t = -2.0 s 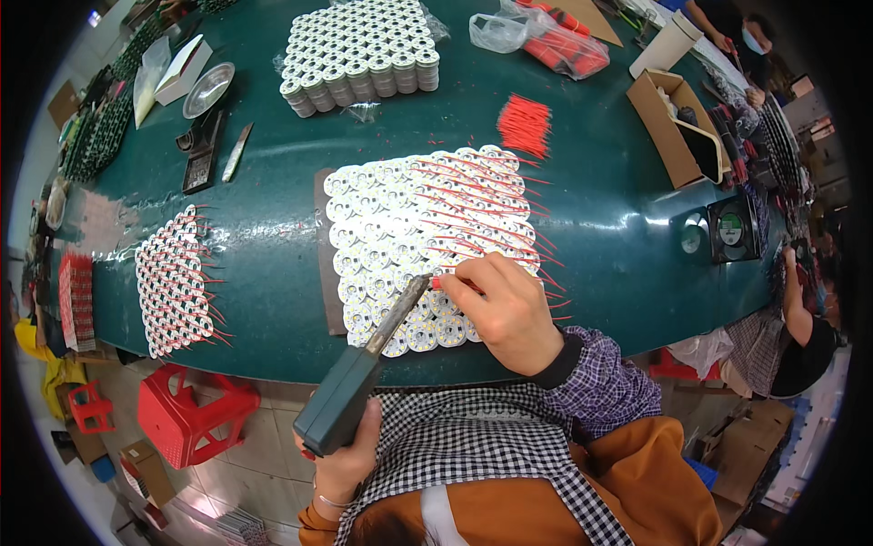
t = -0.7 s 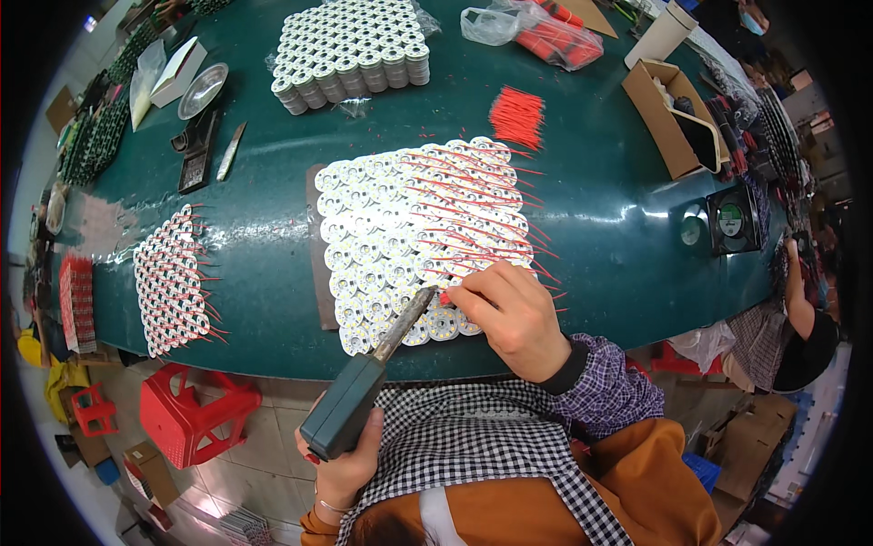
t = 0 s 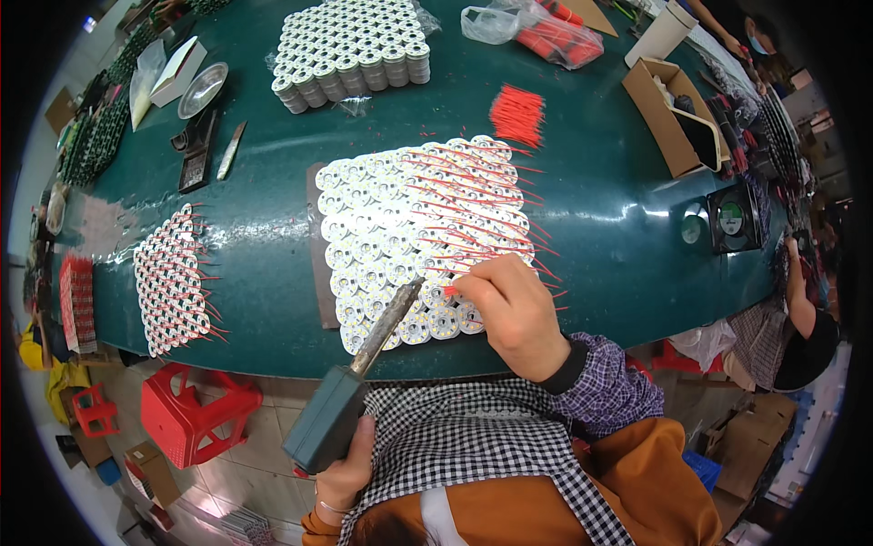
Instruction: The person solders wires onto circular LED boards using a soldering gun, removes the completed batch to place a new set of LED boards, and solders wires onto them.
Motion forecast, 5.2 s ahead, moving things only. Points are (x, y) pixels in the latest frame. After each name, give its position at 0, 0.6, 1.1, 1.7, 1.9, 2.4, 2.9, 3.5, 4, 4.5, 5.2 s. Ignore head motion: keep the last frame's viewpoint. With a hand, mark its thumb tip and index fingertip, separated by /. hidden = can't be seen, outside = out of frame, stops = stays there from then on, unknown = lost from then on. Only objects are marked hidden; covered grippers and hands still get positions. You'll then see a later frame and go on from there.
dark green soldering gun: (340, 396) (344, 394) (338, 393) (342, 395) (346, 394) (356, 394) (353, 397) (345, 409) (351, 404) (359, 393) (339, 407)
small bunch of red wires: (452, 291) (439, 303) (442, 301) stops
left hand: (361, 419)/(342, 399) (367, 420)/(355, 409) (360, 420)/(339, 402) (361, 420)/(343, 403) (367, 421)/(355, 411) (375, 420)/(358, 408) (369, 421)/(355, 411) (366, 431)/(352, 416) (368, 428)/(351, 413) (373, 419)/(357, 406) (355, 430)/(339, 409)
right hand: (469, 307)/(461, 288) (464, 313)/(444, 297) (460, 313)/(456, 297) (462, 310)/(461, 298) (467, 310)/(467, 298) (466, 316)/(460, 301) (465, 316)/(459, 301) (460, 315)/(458, 303) (466, 317)/(461, 304) (474, 307)/(455, 294) (469, 315)/(460, 300)

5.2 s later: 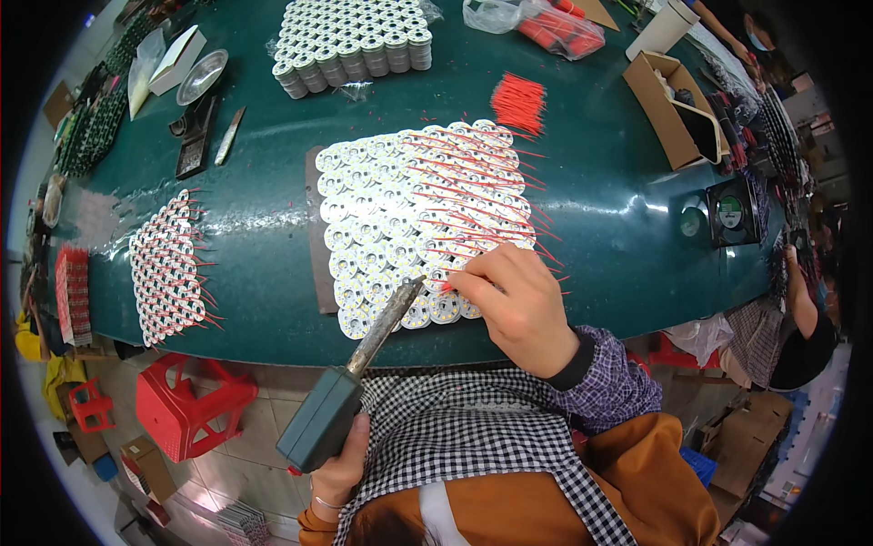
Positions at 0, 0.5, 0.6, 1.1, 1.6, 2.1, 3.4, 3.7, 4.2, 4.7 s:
dark green soldering gun: (336, 396) (345, 399) (349, 396) (365, 399) (346, 408) (352, 409) (332, 424) (337, 413) (349, 411) (351, 413)
small bunch of red wires: (447, 285) (453, 305) (454, 305) (454, 307) (454, 308) (443, 315) (442, 320) (424, 310) stops
left hand: (352, 419)/(335, 397) (358, 422)/(340, 402) (361, 422)/(345, 404) (376, 425)/(362, 409) (367, 429)/(348, 407) (370, 434)/(353, 416) (356, 441)/(337, 424) (358, 436)/(338, 417) (366, 435)/(350, 419) (367, 435)/(353, 423)
right hand: (469, 300)/(460, 285) (479, 322)/(467, 302) (481, 324)/(468, 303) (481, 324)/(469, 303) (478, 325)/(471, 304) (468, 332)/(460, 314) (470, 334)/(457, 315) (453, 329)/(437, 307) stops

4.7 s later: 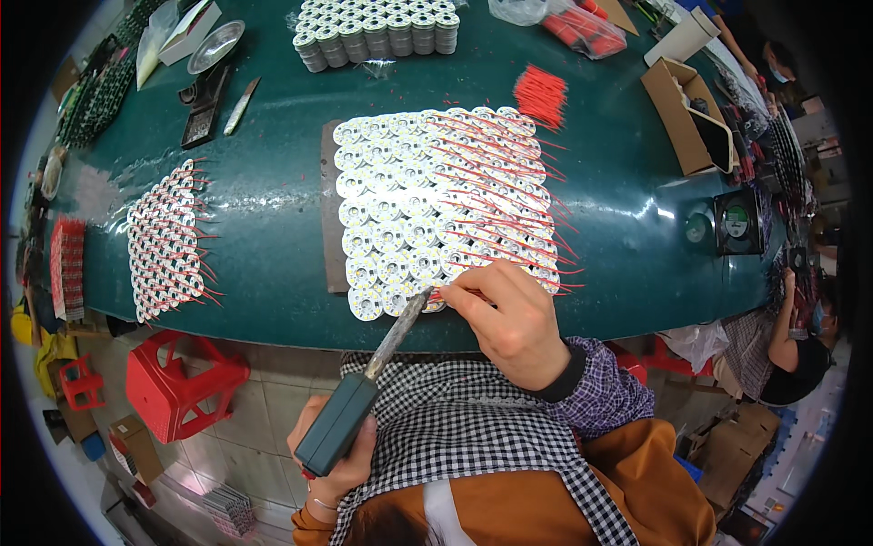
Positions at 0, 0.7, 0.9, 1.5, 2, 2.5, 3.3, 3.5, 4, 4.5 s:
dark green soldering gun: (352, 400) (353, 397) (355, 396) (337, 408) (332, 411) (350, 407) (314, 424) (322, 406) (342, 387) (339, 390)
small bunch of red wires: (438, 293) (435, 294) (436, 294) (436, 295) (429, 305) (429, 304) (432, 300) (429, 275) stops
left hand: (367, 424)/(354, 410) (367, 423)/(354, 406) (367, 422)/(354, 407) (360, 428)/(344, 410) (352, 430)/(336, 414) (362, 432)/(349, 416) (331, 440)/(307, 409) (350, 430)/(324, 408) (358, 415)/(343, 396) (358, 418)/(344, 400)
right hand: (466, 310)/(455, 289) (462, 311)/(451, 290) (462, 311)/(450, 290) (463, 312)/(451, 291) (459, 324)/(446, 298) (459, 323)/(446, 298) (459, 318)/(450, 297) (455, 295)/(445, 277) stops

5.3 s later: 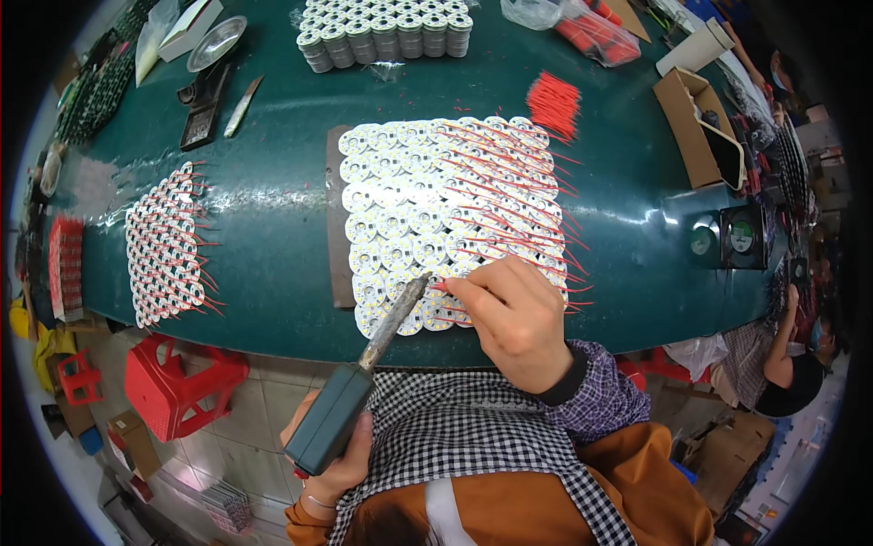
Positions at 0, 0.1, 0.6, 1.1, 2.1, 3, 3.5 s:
dark green soldering gun: (346, 390) (350, 387) (352, 382) (326, 386) (346, 375) (340, 370) (349, 364)
small bunch of red wires: (442, 285) (442, 285) (444, 283) (454, 284) (433, 262) (444, 252) (442, 250)
left hand: (362, 420)/(347, 399) (365, 417)/(350, 395) (366, 413)/(352, 395) (344, 408)/(324, 379) (358, 404)/(345, 387) (356, 399)/(341, 378) (361, 396)/(347, 376)
right hand: (467, 305)/(460, 287) (469, 303)/(459, 286) (469, 301)/(462, 285) (484, 301)/(476, 287) (463, 278)/(451, 262) (471, 268)/(460, 254) (472, 266)/(458, 251)

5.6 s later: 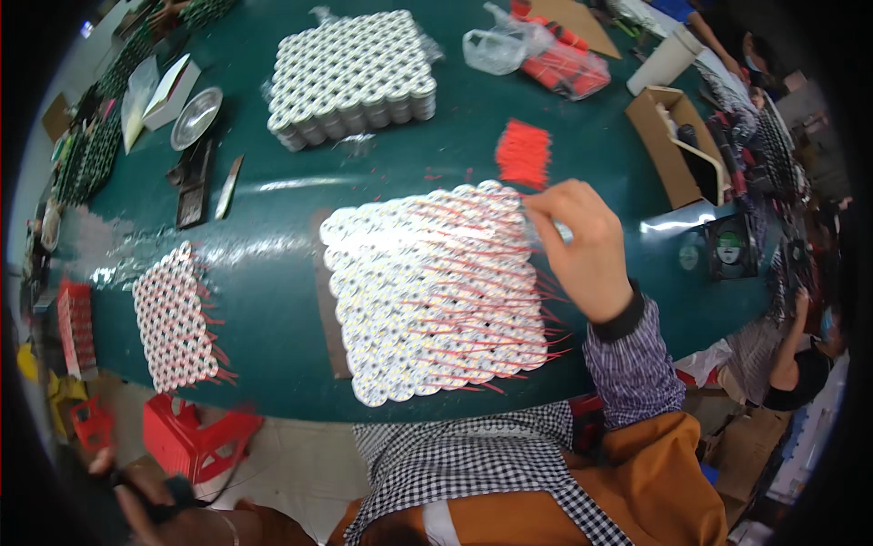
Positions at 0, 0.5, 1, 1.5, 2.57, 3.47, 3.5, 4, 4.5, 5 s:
dark green soldering gun: (170, 494) (196, 391) (196, 374) (209, 388) (310, 296) (310, 294) (308, 295) (303, 295) (313, 298) (307, 303)
small bunch of red wires: hidden (521, 164) (519, 157) (543, 170) (398, 220) (400, 217) (401, 217) (392, 224) stops
left hand: (118, 485)/(103, 443) (236, 418)/(195, 376) (246, 405)/(215, 382) (245, 417)/(211, 384) (330, 335)/(301, 309) (329, 333)/(305, 317) (326, 334)/(300, 317) (322, 334)/(299, 310) (329, 338)/(301, 317) (327, 346)/(293, 324)
right hand: (532, 217)/(532, 209) (521, 180)/(527, 178) (526, 175)/(522, 166) (555, 178)/(552, 179) (425, 232)/(411, 220) (427, 230)/(416, 217) (426, 229)/(416, 217) (418, 239)/(409, 224) stops

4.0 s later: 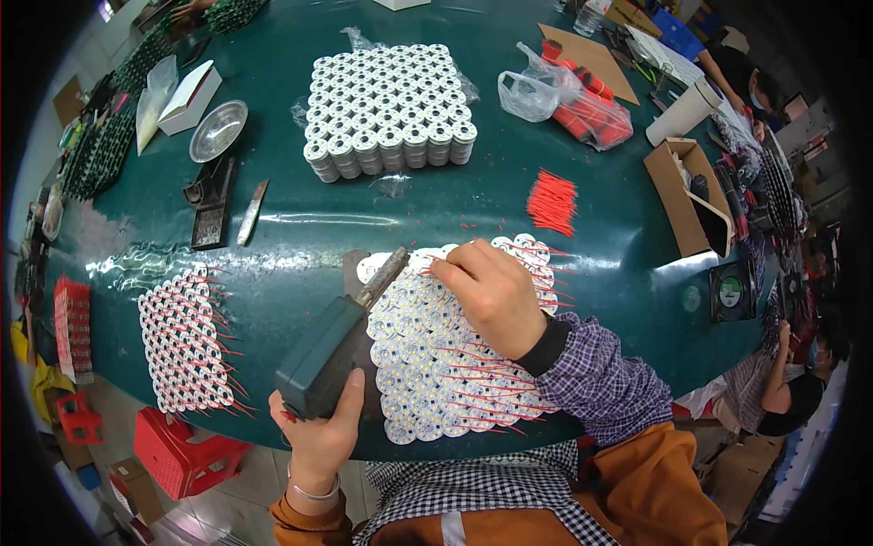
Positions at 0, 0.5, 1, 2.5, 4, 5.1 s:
dark green soldering gun: (336, 336) (344, 339) (337, 342) (354, 354) (337, 375) (357, 383)
small bunch of red wires: (428, 270) (425, 270) (424, 269) (437, 284) (430, 296) (441, 308)
left hand: (354, 375)/(331, 351) (360, 379)/(331, 357) (357, 386)/(322, 363) (368, 393)/(347, 371) (355, 409)/(330, 391) (372, 421)/(352, 403)
right hand: (452, 286)/(446, 272) (451, 283)/(439, 269) (447, 282)/(439, 269) (460, 301)/(452, 287) (454, 309)/(449, 298) (467, 319)/(456, 311)

